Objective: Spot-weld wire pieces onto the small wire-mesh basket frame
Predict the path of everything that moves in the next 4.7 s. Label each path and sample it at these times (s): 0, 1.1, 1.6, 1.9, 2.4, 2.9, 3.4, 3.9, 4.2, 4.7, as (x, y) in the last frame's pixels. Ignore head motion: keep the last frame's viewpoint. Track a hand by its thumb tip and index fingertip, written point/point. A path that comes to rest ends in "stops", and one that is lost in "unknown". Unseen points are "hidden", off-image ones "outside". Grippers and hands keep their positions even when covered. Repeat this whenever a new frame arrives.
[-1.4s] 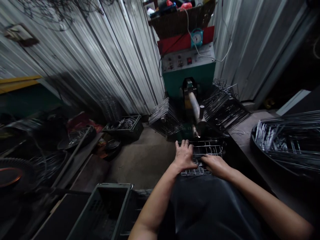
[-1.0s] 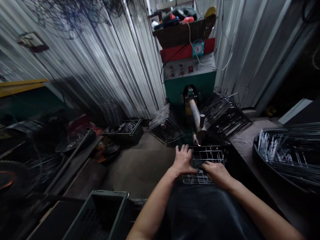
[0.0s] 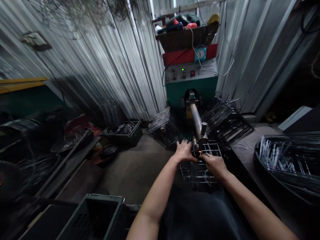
small wire-mesh basket frame: (200, 163) (199, 151) (199, 151) (195, 170) (182, 174) (184, 174) (181, 169) (182, 167) (183, 162) (185, 159)
short wire piece: hidden (237, 185) (223, 180) (214, 177) (198, 171) (201, 173) (198, 171) (199, 164) (200, 157) hidden
left hand: (196, 161)/(191, 146) (183, 155)/(175, 139) (186, 154)/(179, 142) (188, 173)/(182, 149) (194, 181)/(193, 156) (194, 181)/(195, 159) (191, 178)/(193, 155) (193, 172)/(194, 151) (193, 165)/(194, 146) (194, 161)/(195, 144)
right hand: (205, 160)/(199, 157) (233, 183)/(232, 178) unknown

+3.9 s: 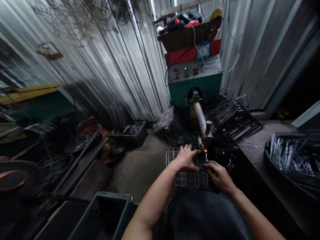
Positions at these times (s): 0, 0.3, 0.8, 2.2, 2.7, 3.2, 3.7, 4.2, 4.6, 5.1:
small wire-mesh basket frame: (187, 168) (189, 162) (190, 160) (193, 154) (205, 175) (208, 173) (208, 171) (209, 167) (208, 167) (206, 161)
short wire piece: (205, 165) (206, 158) hidden hidden hidden hidden hidden hidden hidden hidden
left hand: (198, 172)/(199, 152) (198, 165)/(199, 147) (199, 162)/(200, 144) (184, 161)/(182, 143) (198, 185)/(191, 162) (202, 183)/(195, 159) (201, 179)/(195, 156) (201, 173)/(196, 152) (201, 170)/(197, 150) (200, 161)/(196, 145)
right hand: (207, 169)/(203, 166) (206, 162)/(203, 160) (212, 172)/(213, 166) (234, 210)/(229, 204) (209, 179)/(208, 174) (212, 183)/(207, 179) (212, 178)/(208, 176) (212, 171)/(209, 170) (211, 168)/(207, 167) (211, 163)/(207, 155)

